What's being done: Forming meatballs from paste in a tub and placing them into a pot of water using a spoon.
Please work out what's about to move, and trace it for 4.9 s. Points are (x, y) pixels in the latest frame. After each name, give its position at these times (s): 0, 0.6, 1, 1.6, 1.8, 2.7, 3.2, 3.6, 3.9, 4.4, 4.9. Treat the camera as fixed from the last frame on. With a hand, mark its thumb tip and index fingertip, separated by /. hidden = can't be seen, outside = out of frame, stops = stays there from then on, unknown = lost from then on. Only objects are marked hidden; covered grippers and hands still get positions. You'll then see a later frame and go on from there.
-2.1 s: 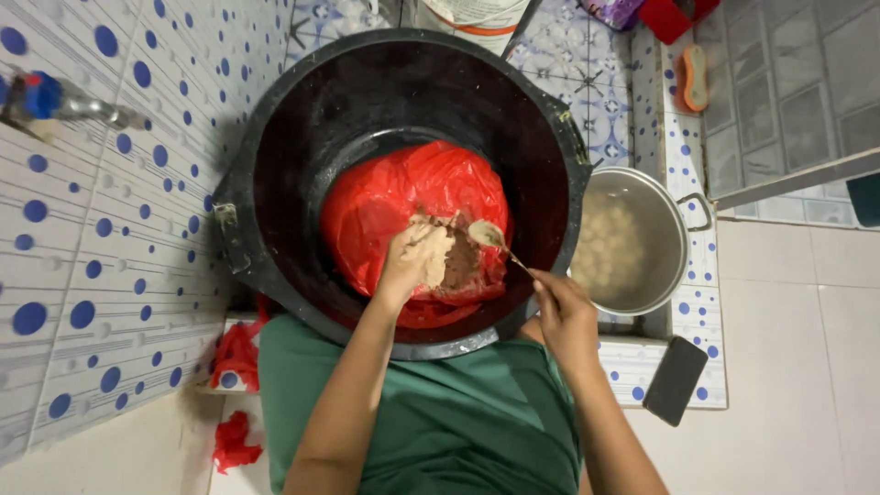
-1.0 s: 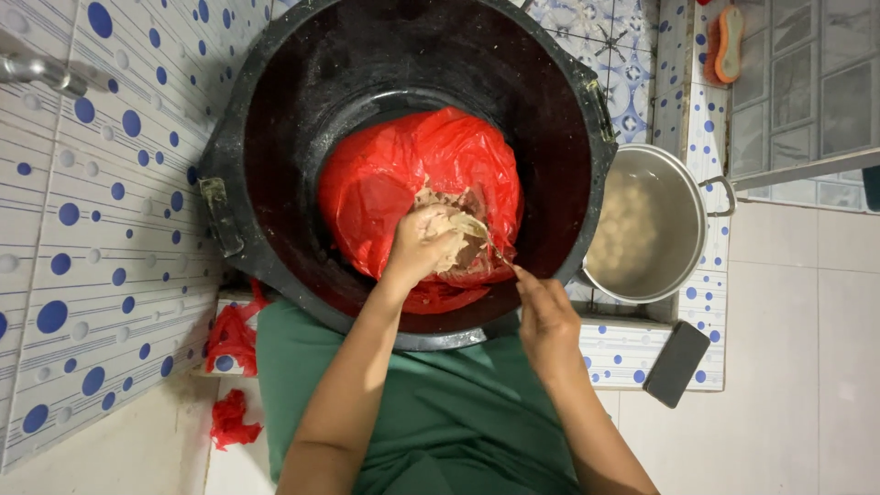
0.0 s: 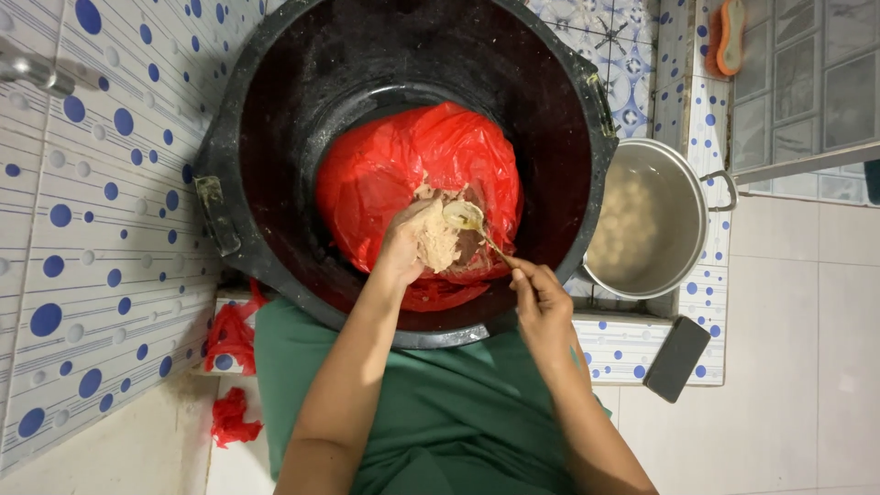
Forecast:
gold metal spoon: (481, 232) (509, 224) (514, 226) (514, 229) (515, 229) (516, 230) (528, 228) (536, 224) (539, 209) (541, 207) (511, 192)
beige paste meatball: (436, 234) (433, 220) (436, 223) (434, 216) (437, 217) (445, 216) (450, 201) (460, 198) (454, 195) (460, 198) (463, 198)
left hand: (438, 200)/(445, 202) (464, 235)/(449, 223) (454, 209)/(454, 205) (474, 235)/(450, 216) (468, 225)/(463, 215) (488, 222)/(479, 202) (495, 219)/(477, 213) (503, 208)/(487, 178) (483, 204)/(473, 200) (497, 194)/(488, 192) (497, 213)/(485, 203)
right hand: (517, 270)/(506, 259) (541, 270)/(533, 257) (548, 273)/(540, 260) (544, 274)/(536, 262) (545, 275)/(538, 261) (548, 275)/(541, 263) (561, 276)/(553, 263) (569, 280)/(563, 264) (579, 263)/(570, 249) (580, 259)/(570, 245) (553, 244)/(542, 227)

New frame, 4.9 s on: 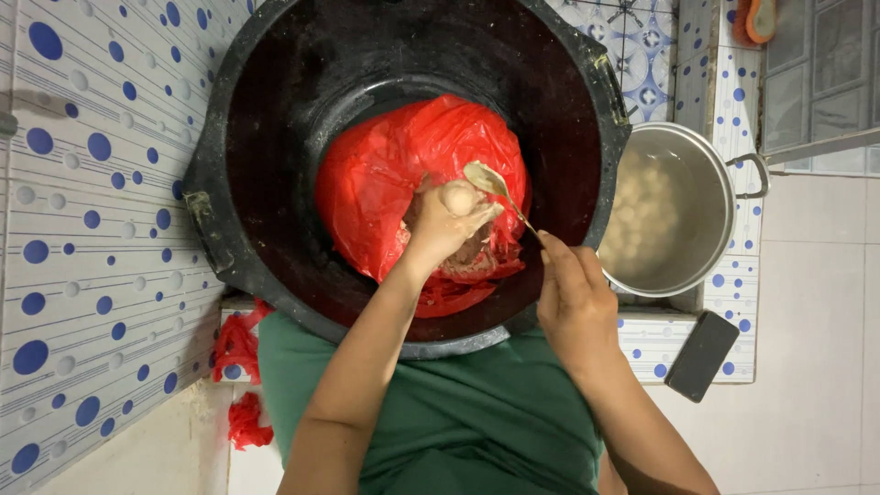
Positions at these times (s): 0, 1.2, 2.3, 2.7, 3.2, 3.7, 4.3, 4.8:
gold metal spoon: (505, 197) (654, 217) (521, 182) (527, 183) (534, 185) (531, 180) stops
beige paste meatball: (459, 199) (641, 201) hidden hidden hidden hidden hidden hidden
beige paste meatball: hidden hidden hidden (455, 222) (433, 215) (412, 197) (454, 212) (455, 222)
left hand: (496, 214)/(484, 203) (457, 232)/(453, 216) (432, 248)/(431, 222) (448, 253)/(464, 226) (413, 179)/(432, 189) (457, 202)/(432, 197) (496, 225)/(480, 211) (476, 210)/(470, 223)
right hand: (552, 252)/(540, 234) (671, 247)/(667, 243) (546, 228)/(540, 214) stops

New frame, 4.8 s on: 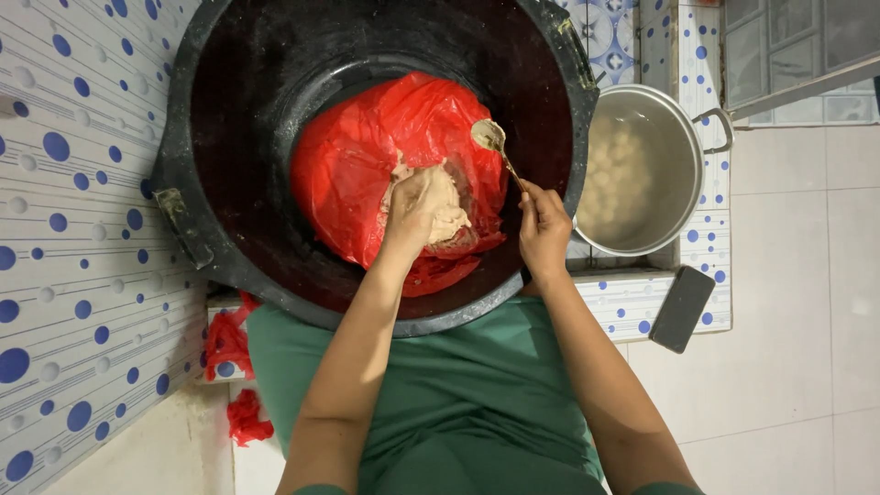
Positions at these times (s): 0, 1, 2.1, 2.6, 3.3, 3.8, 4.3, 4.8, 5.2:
gold metal spoon: (500, 151) (499, 151) (469, 178) (464, 197) (639, 188) (677, 166) (647, 188) (495, 171) (490, 168)
beige paste meatball: (432, 195) (434, 187) (436, 188) (443, 193) (624, 168) hidden hidden hidden hidden
beige paste meatball: hidden hidden hidden hidden hidden hidden (442, 215) (405, 198) (410, 182)
left hand: (451, 180)/(447, 195) (474, 196)/(458, 171) (469, 195)/(442, 179) (452, 200)/(445, 196) (446, 206)/(435, 203) (407, 225)/(404, 216) (448, 196)/(457, 195) (427, 183)/(413, 175) (461, 187)/(435, 186)
right hand: (529, 193)/(522, 181) (527, 194)/(520, 181) (518, 229)/(504, 212) (501, 236)/(490, 227) (660, 220)/(654, 215) (686, 215)/(683, 205) (663, 240)/(658, 227) (526, 214)/(519, 200) (515, 212)/(510, 195)

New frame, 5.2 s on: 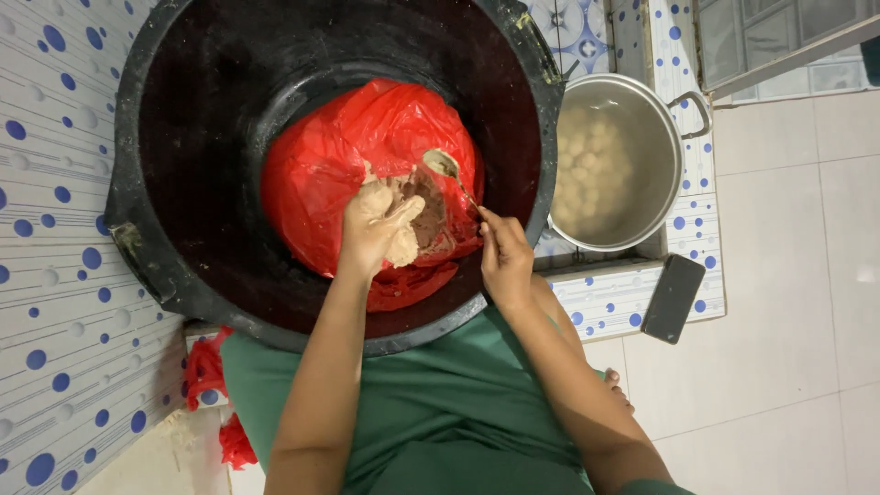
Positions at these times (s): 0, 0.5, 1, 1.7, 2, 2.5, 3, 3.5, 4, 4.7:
gold metal spoon: (457, 180) (458, 180) (457, 178) (456, 180) (454, 179) (467, 175) (440, 190) (444, 210) (544, 217) (630, 171)
beige paste meatball: (375, 201) (393, 209) (398, 215) (396, 200) (400, 202) (400, 200) (411, 199) (415, 201) (524, 195) hidden
left hand: (429, 202)/(403, 203) (435, 219)/(416, 205) (400, 197)/(413, 211) (445, 213)/(421, 207) (447, 204)/(431, 188) (409, 186)/(424, 198) (446, 205)/(432, 197) (456, 204)/(441, 202) (444, 214)/(432, 210) (391, 220)/(384, 215)
right hand: (487, 223)/(479, 207) (488, 225)/(481, 210) (488, 225)/(482, 211) (487, 225)/(480, 211) (487, 225)/(480, 211) (500, 222)/(492, 209) (493, 240)/(481, 221) (484, 247)/(473, 234) (588, 254)/(580, 255) (652, 215)/(644, 204)

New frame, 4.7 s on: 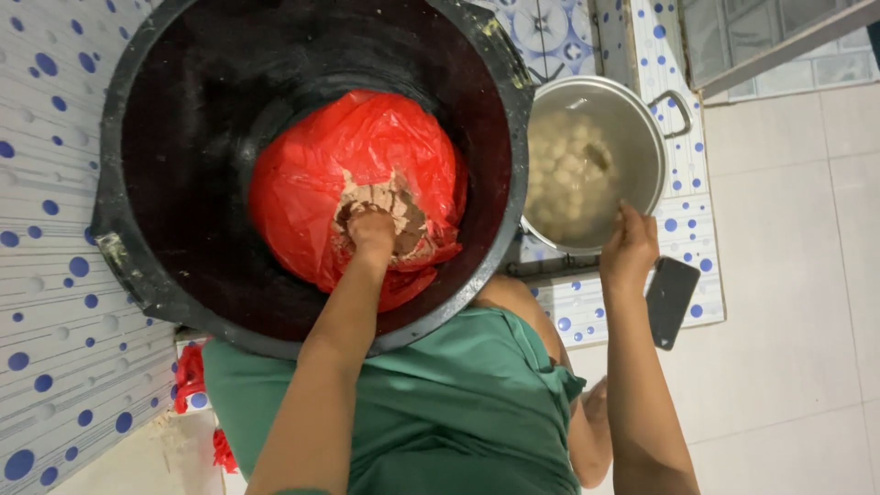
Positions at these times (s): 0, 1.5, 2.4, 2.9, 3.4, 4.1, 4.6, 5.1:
gold metal spoon: (606, 173) (499, 155) (453, 144) (453, 144) (453, 145) (451, 146) (447, 154) (414, 176)
beige paste meatball: hidden (352, 192) (362, 192) (375, 199) (365, 202) (370, 197) stops
left hand: (381, 228)/(376, 223) (400, 188)/(382, 190) (412, 206)/(388, 208) (412, 208)/(397, 191) (387, 195)/(381, 195) (386, 189)/(391, 200) (406, 202)/(392, 201) (407, 204)/(385, 179)
right hand: (629, 217)/(621, 206) (533, 198)/(527, 188) (481, 193)/(473, 180) (480, 194)/(473, 182) (480, 194)/(473, 181) (478, 196)/(471, 183) (485, 207)/(477, 192) (463, 226)/(449, 209)

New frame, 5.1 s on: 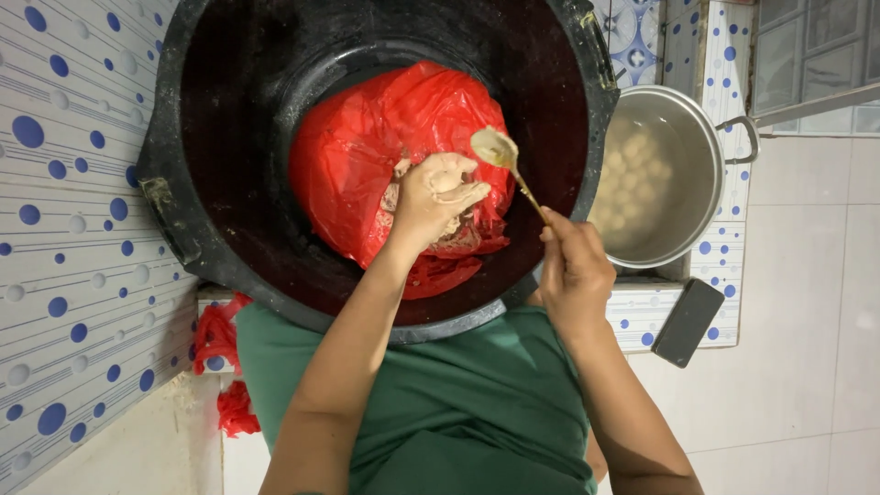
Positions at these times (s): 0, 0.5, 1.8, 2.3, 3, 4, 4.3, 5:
gold metal spoon: (512, 168) (481, 183) (647, 190) (505, 183) stops
beige paste meatball: hidden hidden hidden hidden (394, 225) (433, 277) (427, 323) (423, 284)
left hand: (488, 194)/(466, 164) (468, 185)/(453, 182) (441, 211)/(433, 188) (417, 229)/(411, 217) (317, 179)/(367, 215) (483, 285)/(469, 263) (503, 320)/(473, 332) (482, 295)/(462, 290)
right hand: (554, 227)/(545, 209) (523, 237)/(513, 218) (658, 226)/(656, 218) (530, 228)/(524, 214) (521, 226)/(518, 212) stops

